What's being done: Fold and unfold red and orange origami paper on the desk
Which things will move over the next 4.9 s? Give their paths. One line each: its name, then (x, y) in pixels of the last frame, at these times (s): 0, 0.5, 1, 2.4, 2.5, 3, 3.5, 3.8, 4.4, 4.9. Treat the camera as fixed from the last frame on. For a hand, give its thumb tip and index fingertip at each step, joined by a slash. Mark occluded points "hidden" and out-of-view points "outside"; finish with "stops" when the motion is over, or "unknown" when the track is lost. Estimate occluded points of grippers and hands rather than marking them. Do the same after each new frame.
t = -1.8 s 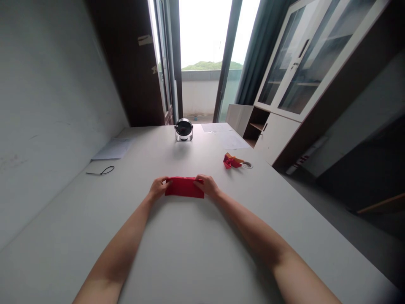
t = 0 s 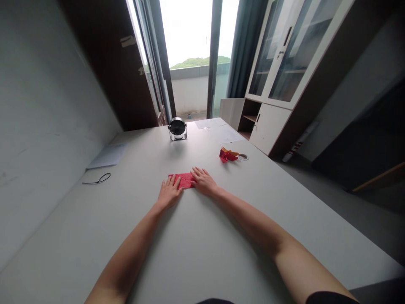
red origami paper sheet: (185, 181) (188, 181) (184, 181) (189, 182) (189, 182) (187, 185) (190, 189) (188, 182) (187, 180) (182, 182)
left hand: (183, 188)/(181, 178) (182, 188)/(180, 179) (177, 185)/(169, 170) (187, 194)/(186, 181) (187, 193)/(186, 181) (183, 190)/(182, 180) (183, 190)/(186, 187) (181, 183)/(181, 183) (181, 181)/(182, 180) (180, 180)/(179, 175)
right hand: (192, 182)/(191, 173) (200, 176)/(200, 169) (193, 184)/(187, 181) (192, 184)/(188, 178) (194, 181)/(191, 174) (192, 184)/(189, 175) (195, 178)/(190, 176) (195, 175)/(191, 167) (195, 173)/(192, 168) (192, 179)/(190, 180)

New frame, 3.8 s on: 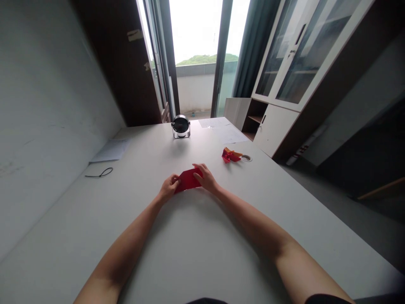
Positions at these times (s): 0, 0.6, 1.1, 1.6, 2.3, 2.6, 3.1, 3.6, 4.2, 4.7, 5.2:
red origami paper sheet: (189, 180) (188, 178) (183, 180) (183, 187) (181, 184) (180, 183) (184, 184) (187, 182) (188, 179) (189, 182) (186, 193)
right hand: (196, 174)/(193, 165) (196, 171)/(193, 166) (193, 177)/(191, 178) (190, 181)/(190, 184) (192, 178)/(195, 183) (194, 174)/(198, 181) (195, 172)/(195, 175) (190, 182)/(187, 178) (191, 179)/(188, 175) (190, 181)/(188, 179) (190, 193)/(189, 192)

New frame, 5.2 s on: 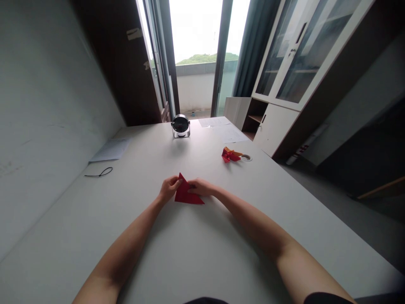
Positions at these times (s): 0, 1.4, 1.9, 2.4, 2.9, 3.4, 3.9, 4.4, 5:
red origami paper sheet: (185, 193) (188, 176) (186, 177) (186, 180) (187, 184) (187, 184) (190, 185) (191, 183) (185, 182)
left hand: (182, 181)/(182, 184) (181, 181)/(182, 181) (179, 180)/(182, 178) (180, 180)/(182, 181) (179, 181)/(182, 180) (179, 179)/(180, 177) (182, 180)/(183, 178) (187, 184)/(185, 172) (180, 183)/(182, 172)
right hand: (190, 193)/(189, 192) (192, 177)/(194, 179) (191, 176)/(191, 180) (190, 177)/(190, 181) (190, 181)/(189, 180) (189, 183)/(187, 180) (190, 184)/(190, 184) (193, 178)/(191, 176) (195, 178)/(189, 174)

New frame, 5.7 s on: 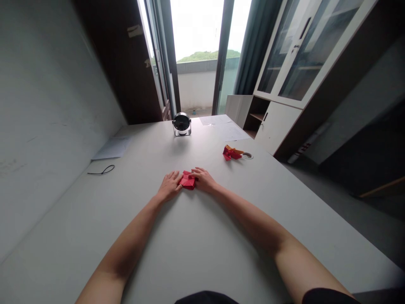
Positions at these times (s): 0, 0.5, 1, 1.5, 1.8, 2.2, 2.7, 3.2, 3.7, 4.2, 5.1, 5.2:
red origami paper sheet: (188, 180) (189, 182) (190, 181) (191, 184) (193, 183) (192, 183) (192, 183) (192, 188) (191, 190) (191, 186) (190, 179) (185, 172)
left hand: (182, 184)/(184, 175) (182, 183)/(185, 177) (180, 183)/(180, 185) (181, 187)/(189, 178) (183, 186)/(189, 178) (183, 186)/(189, 178) (184, 186)/(189, 178) (183, 182)/(186, 176) (185, 182)/(186, 181) (184, 182)/(185, 182) (182, 178)/(183, 179) (178, 174)/(178, 175)
right hand: (195, 181)/(189, 177) (192, 179)/(192, 180) (194, 178)/(194, 174) (192, 180)/(194, 177) (197, 175)/(198, 174) (196, 176)/(196, 174) (196, 173)/(199, 175) (193, 176)/(193, 177) (192, 177)/(191, 178) (189, 180)/(193, 180) (195, 169)/(196, 174) (195, 170)/(194, 172)

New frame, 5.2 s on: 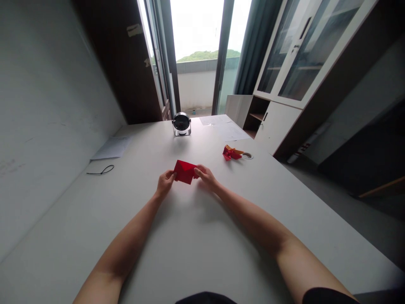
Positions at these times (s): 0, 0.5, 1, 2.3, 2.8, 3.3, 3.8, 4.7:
red origami paper sheet: (185, 172) (185, 171) (184, 173) (186, 175) (185, 179) (185, 184) stops
left hand: (177, 174)/(178, 175) (182, 176)/(183, 175) (180, 175)/(181, 174) (184, 179)/(184, 175) (185, 180)/(184, 172) (186, 181)/(187, 180) stops
right hand: (195, 170)/(194, 173) (192, 175)/(190, 173) (193, 174)/(193, 175) (191, 177)/(192, 172) (190, 178)/(190, 176) (189, 179)/(191, 179) stops

